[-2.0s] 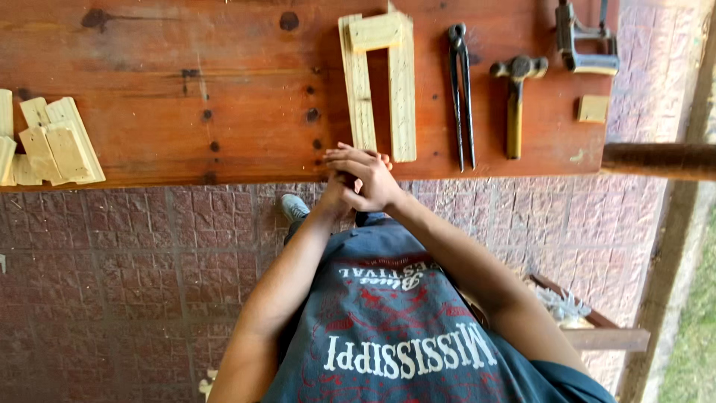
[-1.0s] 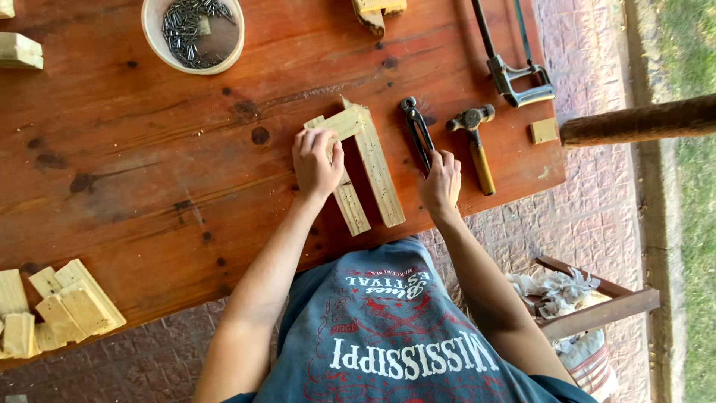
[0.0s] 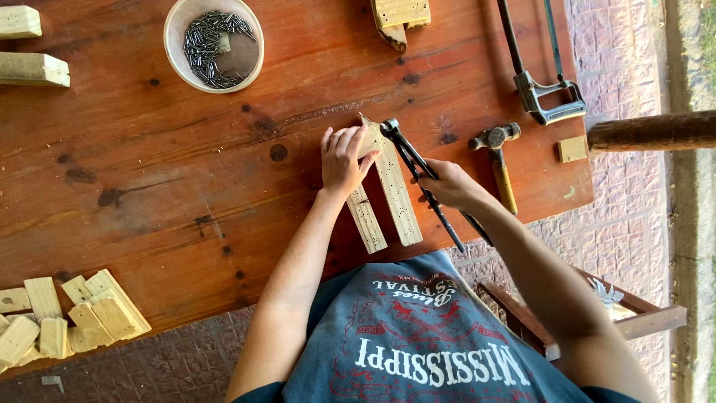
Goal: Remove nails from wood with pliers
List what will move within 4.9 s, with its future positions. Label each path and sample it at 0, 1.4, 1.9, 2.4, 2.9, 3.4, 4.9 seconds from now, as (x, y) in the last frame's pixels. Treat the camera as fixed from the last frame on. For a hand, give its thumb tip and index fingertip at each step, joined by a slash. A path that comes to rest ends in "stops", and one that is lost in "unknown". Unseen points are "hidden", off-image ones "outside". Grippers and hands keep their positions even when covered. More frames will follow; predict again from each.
black metal pincers: (431, 182) (447, 169) (436, 152) (441, 165) (473, 196) (458, 226) (378, 203)
small metal nail: hidden hidden hidden hidden hidden (385, 171) (216, 95)
left hand: (380, 150)/(365, 126) (361, 141)/(366, 123) (362, 140)/(367, 122) (362, 141)/(366, 123) (362, 141)/(365, 126) (389, 169)/(393, 166) (217, 98)/(216, 93)
right hand: (421, 184)/(414, 171) (425, 165)/(434, 174) (406, 141)/(409, 144) (420, 161)/(422, 172) (451, 189)/(452, 199) (444, 223)/(434, 226) (365, 199)/(356, 192)

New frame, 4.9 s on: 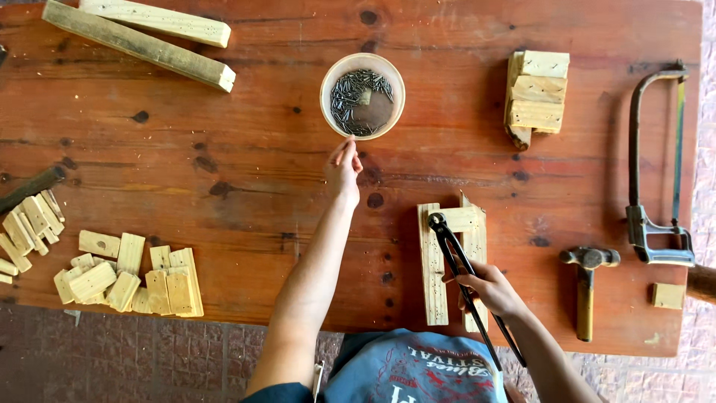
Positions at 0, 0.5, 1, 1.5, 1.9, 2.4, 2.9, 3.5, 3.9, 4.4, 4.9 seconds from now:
black metal pincers: (470, 287) (470, 283) (492, 287) (498, 273) (494, 264) (497, 255) (490, 251) (507, 278) (516, 326) (527, 331) (542, 277)
small metal nail: hidden hidden hidden hidden hidden hidden hidden hidden (479, 250) (498, 262) (510, 264)
left hand: (353, 141)/(352, 136) (356, 138)/(354, 129) (442, 230)/(438, 207) (443, 233)/(439, 208) (442, 232)/(438, 207) (441, 232)/(436, 207) (442, 230)/(437, 206) (441, 230)/(437, 207) (472, 240)/(471, 234) (499, 252)/(498, 258) (511, 260)/(509, 269)
right hand: (457, 278)/(448, 266) (458, 270)/(450, 257) (481, 276)/(478, 279) (484, 257)/(483, 263) (472, 251)/(474, 255) (477, 239)/(475, 242) (464, 242)/(467, 247) (491, 271)/(485, 280) (516, 320)/(506, 320) (533, 331)/(521, 325) (546, 284)/(567, 270)

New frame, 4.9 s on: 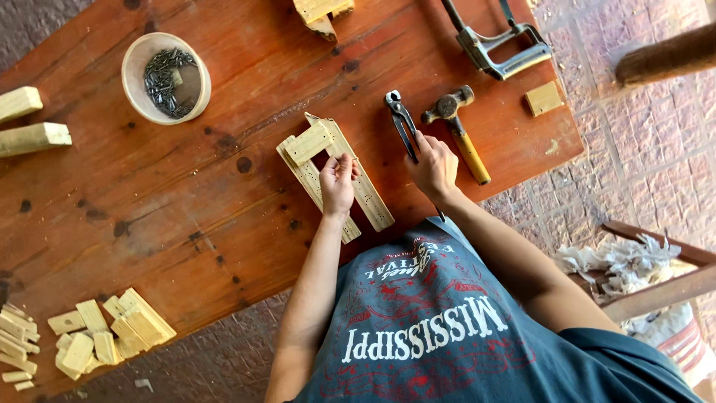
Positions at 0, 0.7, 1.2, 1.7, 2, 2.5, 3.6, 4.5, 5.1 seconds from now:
small flat wooden slat: (309, 143) (309, 143) (309, 143) (309, 143) (309, 143) (309, 143) (235, 261) (125, 337) (126, 337)
small metal nail: (350, 158) (319, 167) (249, 138) (179, 104) hidden hidden hidden hidden hidden
left hand: (347, 154)/(354, 163) (317, 167)/(323, 169) (241, 166)/(232, 157) (231, 161)/(231, 162) (230, 160)/(229, 161) (241, 163)/(242, 162) (216, 294)/(222, 287) (112, 381)/(124, 365) (129, 362)/(133, 352)
right hand: (409, 157)/(416, 133) (322, 169)/(323, 168) (247, 133)/(250, 136) (180, 103)/(186, 98) (197, 96)/(198, 95) (322, 132)/(326, 124) (217, 270)/(212, 257) (93, 352)/(89, 342) (114, 334)/(131, 332)

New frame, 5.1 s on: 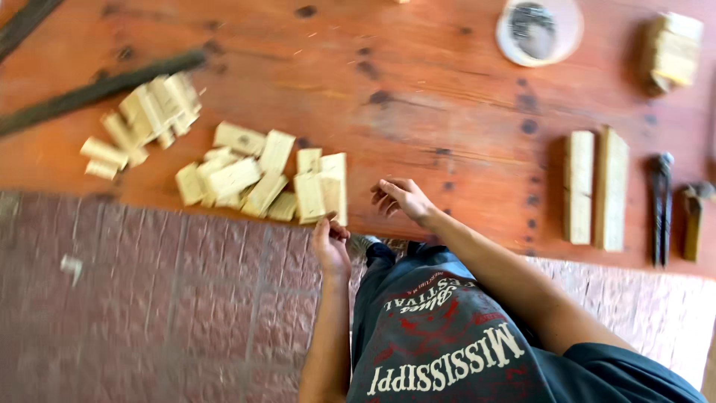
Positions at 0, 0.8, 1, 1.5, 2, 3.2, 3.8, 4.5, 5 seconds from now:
square-ended wooden batten: (578, 187) (578, 187) (578, 187) (583, 188) (604, 171) (589, 175) (636, 104) outside outside
wooden batten with pointed end: (611, 189) (611, 189) (611, 189) (605, 192) (608, 185) (591, 194) (628, 127) outside outside
left hand: (325, 220)/(333, 212) (527, 227)/(528, 230) (566, 234)/(560, 235) (617, 170)/(586, 174) (655, 166)/(615, 156) (588, 207)/(598, 164) (619, 127)/(652, 81) outside outside
right hand: (380, 181)/(373, 192) (581, 250)/(574, 243) (631, 255)/(620, 250) (634, 197)/(638, 183) (641, 192)/(631, 179) (625, 203)/(620, 161) (664, 139)/(674, 91) outside outside

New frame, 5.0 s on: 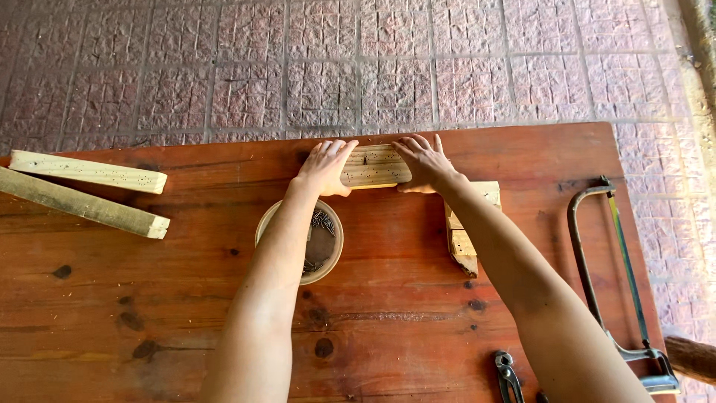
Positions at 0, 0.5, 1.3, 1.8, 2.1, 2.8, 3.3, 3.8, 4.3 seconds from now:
black metal pincers: (509, 381) (509, 381) (509, 381) (509, 381) (509, 381) (509, 381) (506, 394) outside outside
wooden batten with pointed end: (376, 176) (419, 345) stops
wooden block with nailed slats: (467, 226) (467, 226) (441, 302) outside stops
left hand: (346, 192)/(355, 143) (431, 251)/(422, 235) (445, 349)/(424, 320) outside outside outside outside outside outside
right hand: (400, 191)/(393, 143) (521, 227)/(529, 218) (505, 357)/(496, 312) outside outside outside outside outside outside

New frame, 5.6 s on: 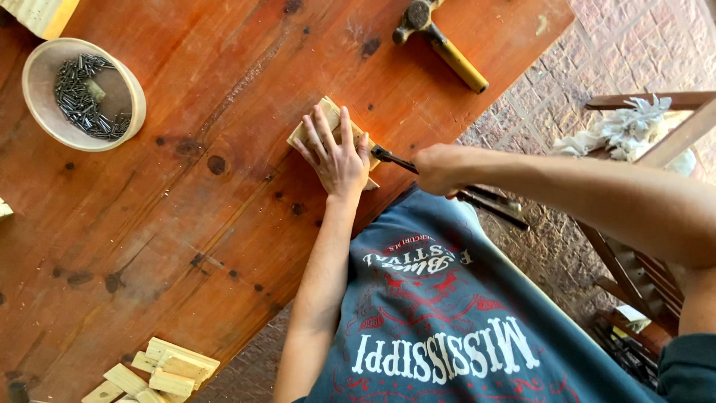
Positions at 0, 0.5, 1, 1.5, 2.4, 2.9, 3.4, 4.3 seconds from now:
black metal pincers: (450, 185) (454, 184) (453, 178) (462, 178) (462, 177) (470, 161) (445, 142) (319, 183)
small metal nail: hidden hidden hidden hidden (374, 152) (378, 141) (377, 152) (251, 191)
left hand: (365, 132)/(343, 108) (364, 132)/(345, 109) (369, 131)/(346, 110) (367, 130)/(346, 109) (369, 149)/(376, 149) (371, 143)/(380, 137) (374, 158)/(378, 150) (247, 193)/(250, 191)
right hand: (426, 176)/(435, 183) (436, 183)/(440, 190) (422, 174)/(435, 182) (446, 180)/(446, 184) (452, 183)/(457, 191) (460, 168)/(450, 171) (435, 148)/(423, 145) (312, 175)/(298, 166)

